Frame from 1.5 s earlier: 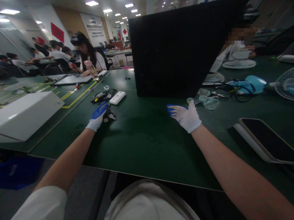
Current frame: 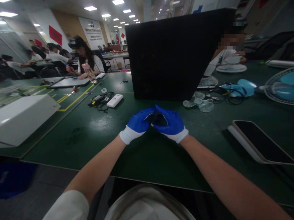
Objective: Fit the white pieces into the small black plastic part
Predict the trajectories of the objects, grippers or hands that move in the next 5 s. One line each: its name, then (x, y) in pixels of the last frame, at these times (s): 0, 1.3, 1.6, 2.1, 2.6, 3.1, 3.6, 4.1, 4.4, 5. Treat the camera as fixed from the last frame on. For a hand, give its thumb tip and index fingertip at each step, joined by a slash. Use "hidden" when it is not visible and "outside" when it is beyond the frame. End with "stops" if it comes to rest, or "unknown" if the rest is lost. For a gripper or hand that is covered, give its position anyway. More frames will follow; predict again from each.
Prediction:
small black plastic gear housing: (156, 117) (146, 118) (149, 122) (150, 122) (151, 124) (150, 123) (151, 122) (142, 113) (148, 120) (152, 127)
white gear with shaft: hidden (159, 123) hidden hidden hidden hidden hidden hidden hidden (152, 123)
flat white gear disc: hidden hidden hidden hidden hidden hidden (151, 121) (142, 113) (148, 120) hidden
left hand: (147, 119)/(154, 112) (139, 121)/(141, 121) (144, 123)/(146, 125) (145, 123)/(147, 125) (146, 124)/(148, 126) (145, 124)/(148, 125) (144, 123)/(147, 122) (138, 116)/(140, 115) (142, 121)/(145, 120) (147, 125)/(149, 126)
right hand: (155, 125)/(155, 106) (162, 115)/(161, 114) (153, 121)/(152, 122) (154, 120)/(156, 118) (155, 120)/(154, 121) (155, 121)/(153, 123) (165, 114)/(162, 111) (162, 123)/(157, 119) (166, 112)/(163, 111) (155, 120)/(154, 120)

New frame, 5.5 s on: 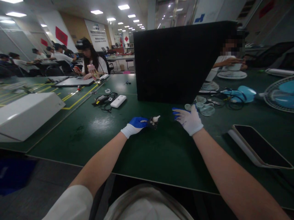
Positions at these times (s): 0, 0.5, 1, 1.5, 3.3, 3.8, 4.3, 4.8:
small black plastic gear housing: (153, 123) (153, 124) (154, 124) (139, 118) (136, 114) (162, 116) (157, 121) (151, 127)
white gear with shaft: (156, 119) (156, 119) (156, 119) (142, 113) hidden (173, 129) stops
left hand: (148, 124)/(149, 123) (148, 123)/(150, 122) (148, 123)/(150, 123) (136, 119)/(136, 117) (143, 114)/(134, 107) (167, 117)/(158, 106) unknown
right hand: (192, 104)/(171, 111) (199, 105)/(175, 106) (194, 105)/(172, 108) (195, 105)/(174, 109) (189, 105)/(172, 111) (175, 113)/(169, 113) (159, 122)/(160, 121) (153, 129)/(148, 122)

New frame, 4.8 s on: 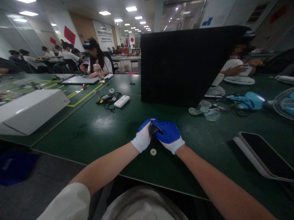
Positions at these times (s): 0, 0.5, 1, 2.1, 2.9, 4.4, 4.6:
small black plastic gear housing: (153, 129) (159, 128) (146, 112) (158, 126) (157, 120) (158, 122) (158, 122)
white gear with shaft: (176, 133) (176, 133) (176, 133) (176, 133) (176, 133) (175, 121) (178, 122)
flat white gear disc: (153, 152) (153, 152) (152, 149) hidden (157, 119) (157, 121) (157, 122)
left hand: (151, 120)/(154, 119) (155, 130)/(158, 128) (142, 115)/(144, 113) (152, 127)/(156, 126) (151, 123)/(153, 123) (152, 125)/(153, 123) (152, 125)/(153, 124)
right hand: (155, 131)/(151, 124) (163, 126)/(161, 119) (152, 151)/(152, 145) (162, 125)/(163, 126) (177, 118)/(173, 116) (178, 114)/(171, 117) (179, 114)/(171, 118)

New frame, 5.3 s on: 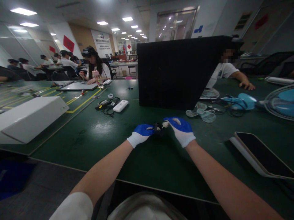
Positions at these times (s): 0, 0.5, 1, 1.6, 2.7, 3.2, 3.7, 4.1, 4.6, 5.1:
small black plastic gear housing: (158, 129) (159, 131) (158, 130) (158, 129) (135, 123) (114, 124) (110, 124) (113, 125) (114, 120) (118, 122)
white gear with shaft: (165, 125) (161, 127) (161, 124) (161, 124) (138, 119) (114, 123) (113, 124) (116, 128) (130, 129) (130, 129)
flat white gear disc: (158, 129) hidden hidden hidden hidden hidden hidden hidden (136, 142) (136, 142)
left hand: (153, 130)/(155, 130) (154, 131)/(155, 132) (154, 130)/(155, 129) (154, 130)/(155, 129) (133, 126)/(134, 124) (111, 126)/(110, 123) (104, 124)/(106, 120) (107, 121)/(108, 116) (120, 122)/(114, 113) (124, 123)/(117, 114)
right hand: (168, 120)/(167, 121) (163, 125)/(162, 124) (199, 113)/(180, 113) (199, 113)/(179, 114) (197, 112)/(177, 115) (197, 112)/(177, 114) (196, 113)/(178, 114) (195, 113)/(177, 113) stops

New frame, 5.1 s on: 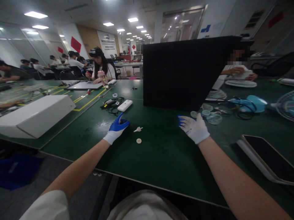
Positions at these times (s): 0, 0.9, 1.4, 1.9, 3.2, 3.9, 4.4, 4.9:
small black plastic gear housing: (122, 121) (167, 128) (157, 119) (166, 127) (154, 129) (158, 132) stops
flat white gear disc: (139, 141) (139, 141) (139, 141) (139, 141) (163, 131) hidden hidden hidden
left hand: (128, 123)/(122, 113) (171, 130)/(164, 119) (164, 119)/(159, 112) (160, 123)/(163, 121) (147, 129)/(150, 128) (153, 133)/(154, 135) (154, 133)/(157, 133) (152, 131)/(155, 131)

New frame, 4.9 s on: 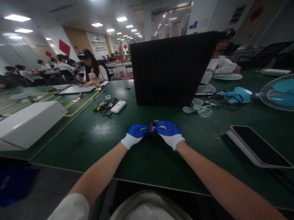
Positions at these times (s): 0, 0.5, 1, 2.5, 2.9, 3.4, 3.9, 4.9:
white gear with shaft: hidden hidden hidden hidden (160, 122) (155, 126) (155, 122) (155, 123)
right hand: (157, 127)/(155, 128) (159, 126)/(159, 128) (157, 128)/(160, 118) (167, 125)/(166, 125) (162, 120)/(161, 118) (158, 124)/(156, 122) (183, 112)/(164, 114) (188, 112)/(169, 113)

